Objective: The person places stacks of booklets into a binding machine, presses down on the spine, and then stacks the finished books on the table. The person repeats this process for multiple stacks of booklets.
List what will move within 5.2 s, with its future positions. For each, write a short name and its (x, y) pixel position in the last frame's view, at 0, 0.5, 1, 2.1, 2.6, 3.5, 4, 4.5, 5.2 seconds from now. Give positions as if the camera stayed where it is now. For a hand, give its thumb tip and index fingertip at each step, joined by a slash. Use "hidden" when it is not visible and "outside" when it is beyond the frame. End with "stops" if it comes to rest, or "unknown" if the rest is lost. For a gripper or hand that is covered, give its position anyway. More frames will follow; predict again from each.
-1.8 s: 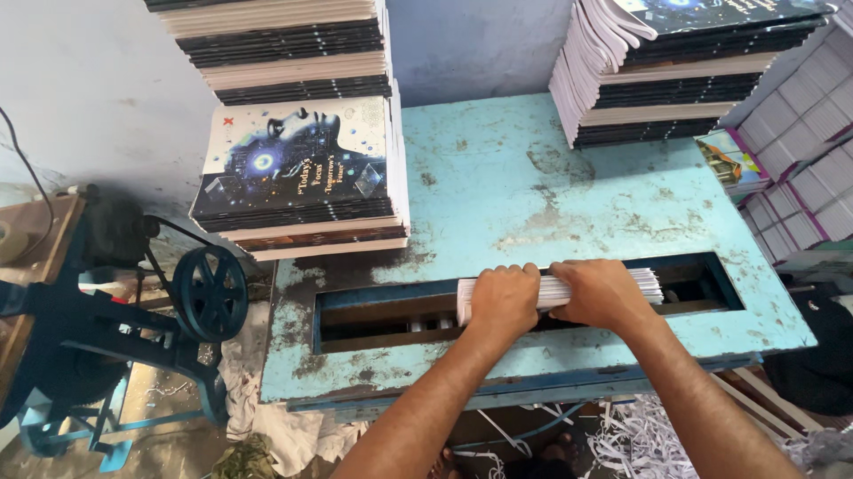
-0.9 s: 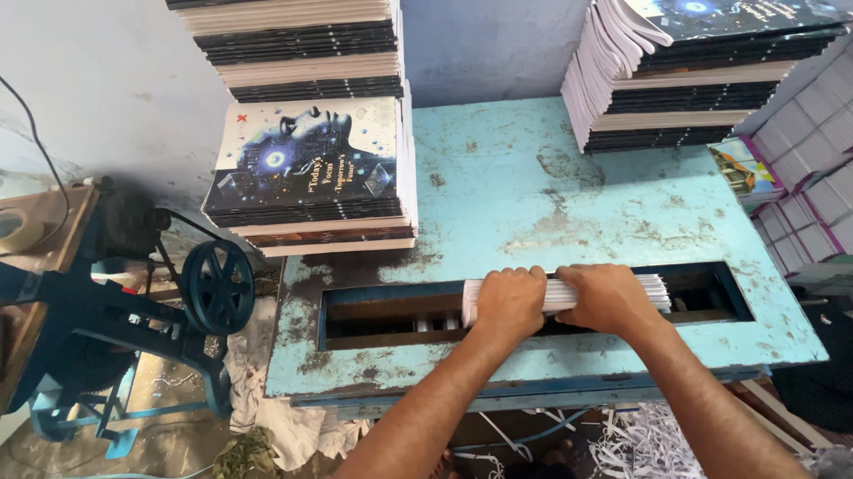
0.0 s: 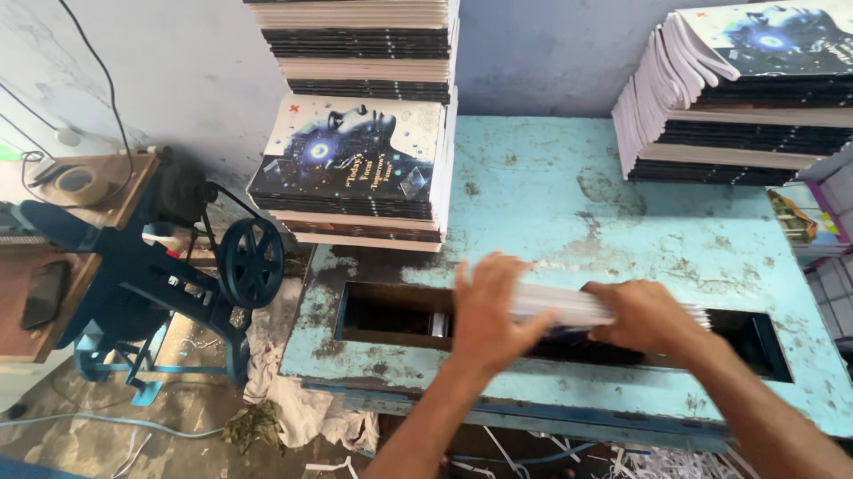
bundle of booklets with blue and white face covers: (586, 317) (624, 249) (613, 272) (456, 195) (361, 136) (351, 144) stops
bundle of booklets with blue and white face covers: (766, 51) (766, 51) (766, 51) (766, 51) (766, 51) (766, 51) (766, 51) (766, 51) outside
left hand: (551, 317)/(524, 266) (554, 330)/(533, 289) (567, 365)/(526, 346) (288, 218)/(326, 207) (262, 136)/(277, 134) (250, 119)/(259, 125) (260, 87)/(257, 75) (601, 112)/(594, 105) (715, 55)/(666, 93)
right hand: (591, 339)/(584, 290) (668, 281)/(646, 230) (630, 323)/(604, 311) (489, 245)/(491, 226) (348, 166)/(362, 168) (333, 170)/(331, 187) (392, 223)/(379, 236) (694, 155)/(660, 168) outside

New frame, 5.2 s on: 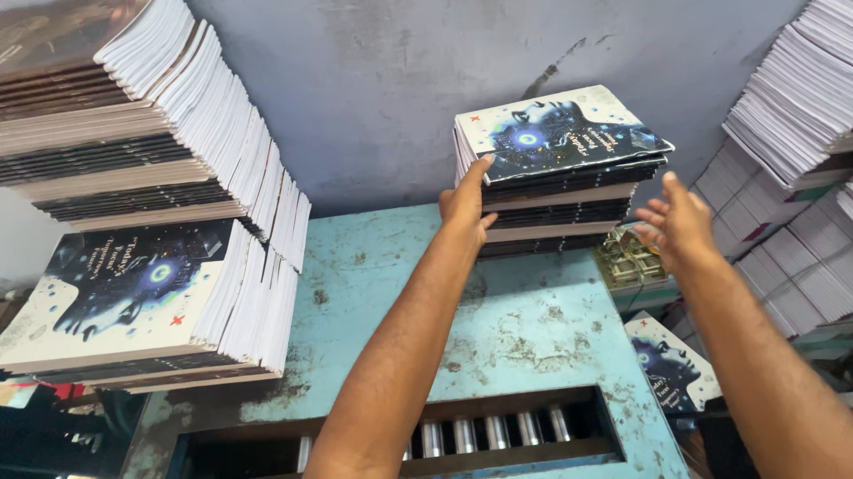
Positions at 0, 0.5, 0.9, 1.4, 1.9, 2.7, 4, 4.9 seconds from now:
bundle of booklets with blue and white face covers: (560, 137) (575, 141) (595, 176) (529, 284) (507, 308) (503, 313) (530, 358) outside
left hand: (488, 160)/(475, 186) (508, 166)/(508, 192) (505, 212)/(506, 213) (444, 334)/(440, 302) (425, 342)/(416, 291) (403, 314)/(379, 255) (486, 346)/(491, 322) (508, 478)/(506, 455)
right hand: (670, 176)/(665, 189) (677, 140)/(667, 148) (692, 195)/(670, 196) (596, 328)/(588, 309) (577, 328)/(569, 308) (571, 330)/(563, 315) (588, 376)/(588, 325) (677, 444)/(671, 407)

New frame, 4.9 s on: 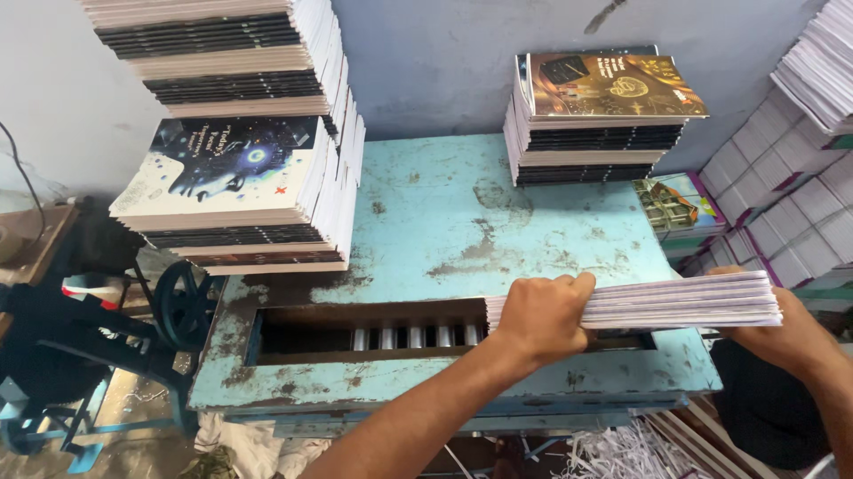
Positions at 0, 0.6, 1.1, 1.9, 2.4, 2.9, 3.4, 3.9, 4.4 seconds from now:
bundle of booklets with blue and white face covers: (633, 306) (658, 308) (643, 284) (642, 311) (640, 326) (624, 320) (604, 314) (561, 312) (565, 307)
left hand: (574, 322)/(574, 303) (600, 325)/(602, 304) (596, 294)/(590, 272) (597, 324)/(591, 299) (590, 345)/(595, 323) (575, 352)/(575, 307) (556, 335)/(556, 296) (516, 326)/(521, 300) (524, 325)/(531, 300)
right hand: (709, 317)/(706, 290) (710, 323)/(713, 299) (706, 313)/(706, 281) (699, 334)/(702, 312) (685, 318)/(683, 290) (683, 294)/(673, 282) (674, 306)/(671, 275) (628, 325)/(624, 299) (623, 319)/(628, 281)

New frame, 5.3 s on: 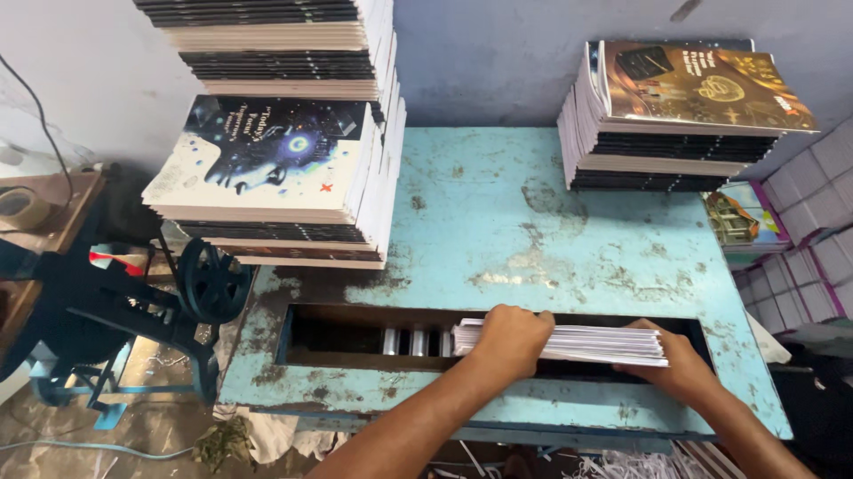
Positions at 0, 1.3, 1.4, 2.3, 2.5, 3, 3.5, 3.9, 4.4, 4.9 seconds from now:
bundle of booklets with blue and white face covers: (562, 345) (541, 329) (542, 329) (533, 322) (536, 323) (546, 336) (540, 331) (553, 327) (553, 328) (495, 324)
left hand: (525, 348)/(534, 330) (489, 331)/(494, 316) (488, 333)/(494, 317) (494, 362)/(469, 273) (468, 354)/(445, 287) (470, 339)/(463, 312) (459, 341)/(459, 303) (466, 341)/(470, 300) (462, 340)/(463, 301) (412, 335)/(419, 294)
right hand: (615, 363)/(621, 339) (568, 353)/(565, 303) (571, 351)/(561, 298) (567, 345)/(562, 301) (566, 347)/(557, 288) (471, 359)/(496, 265) (553, 358)/(559, 298) (631, 347)/(626, 289) (623, 345)/(617, 298) (571, 346)/(567, 315)

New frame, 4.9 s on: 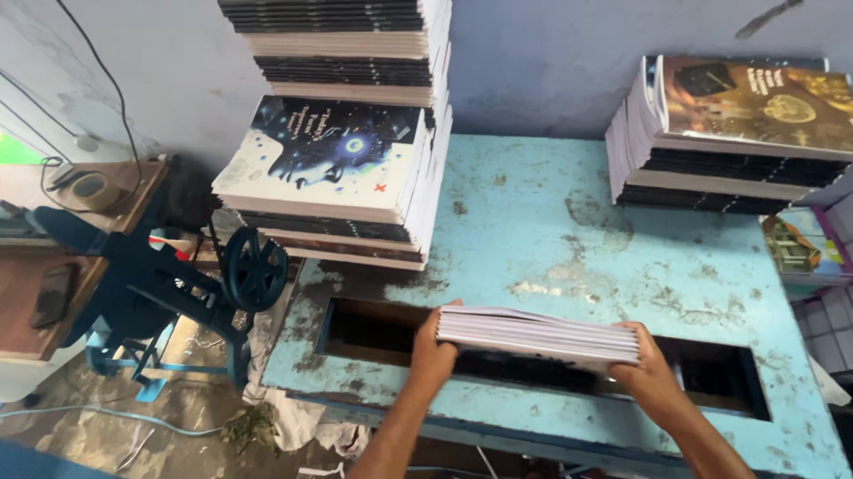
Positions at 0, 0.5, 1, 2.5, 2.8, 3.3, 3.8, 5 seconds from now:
bundle of booklets with blue and white face covers: (537, 342) (522, 336) (527, 340) (570, 350) stops
left hand: (453, 345)/(462, 305) (439, 334)/(435, 275) (487, 335)/(493, 313) (538, 376)/(533, 329) (525, 357)/(527, 334) (523, 356)/(527, 336) stops
right hand: (615, 372)/(613, 340) (590, 364)/(593, 295) (566, 366)/(562, 314) (603, 377)/(606, 338) (598, 385)/(613, 335) outside (560, 471)/(543, 462) (547, 478)/(535, 470)

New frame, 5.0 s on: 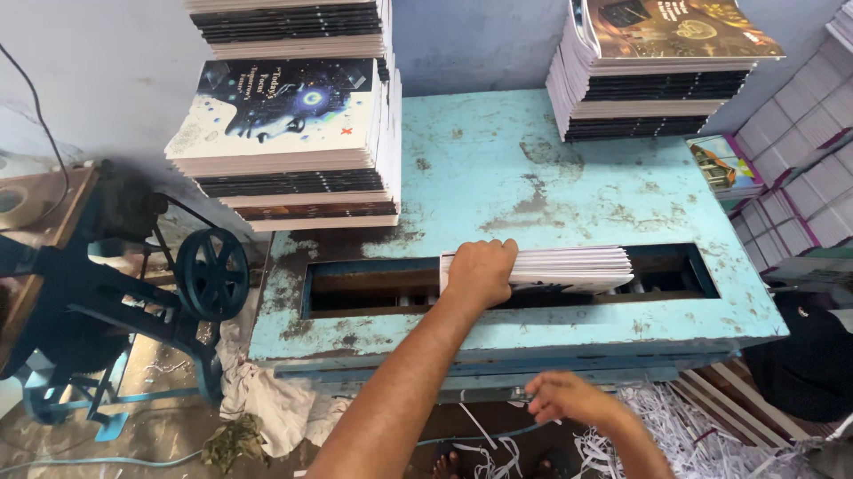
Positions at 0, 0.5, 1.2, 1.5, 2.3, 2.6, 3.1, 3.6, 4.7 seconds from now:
left hand: (499, 277)/(504, 260) (501, 291)/(502, 248) (492, 294)/(482, 260) (494, 299)/(484, 250) (493, 297)/(481, 262) stops
right hand: (538, 396)/(526, 394) (544, 298)/(558, 244) (532, 293)/(549, 254) (531, 294)/(533, 245) (530, 294)/(539, 252) stops

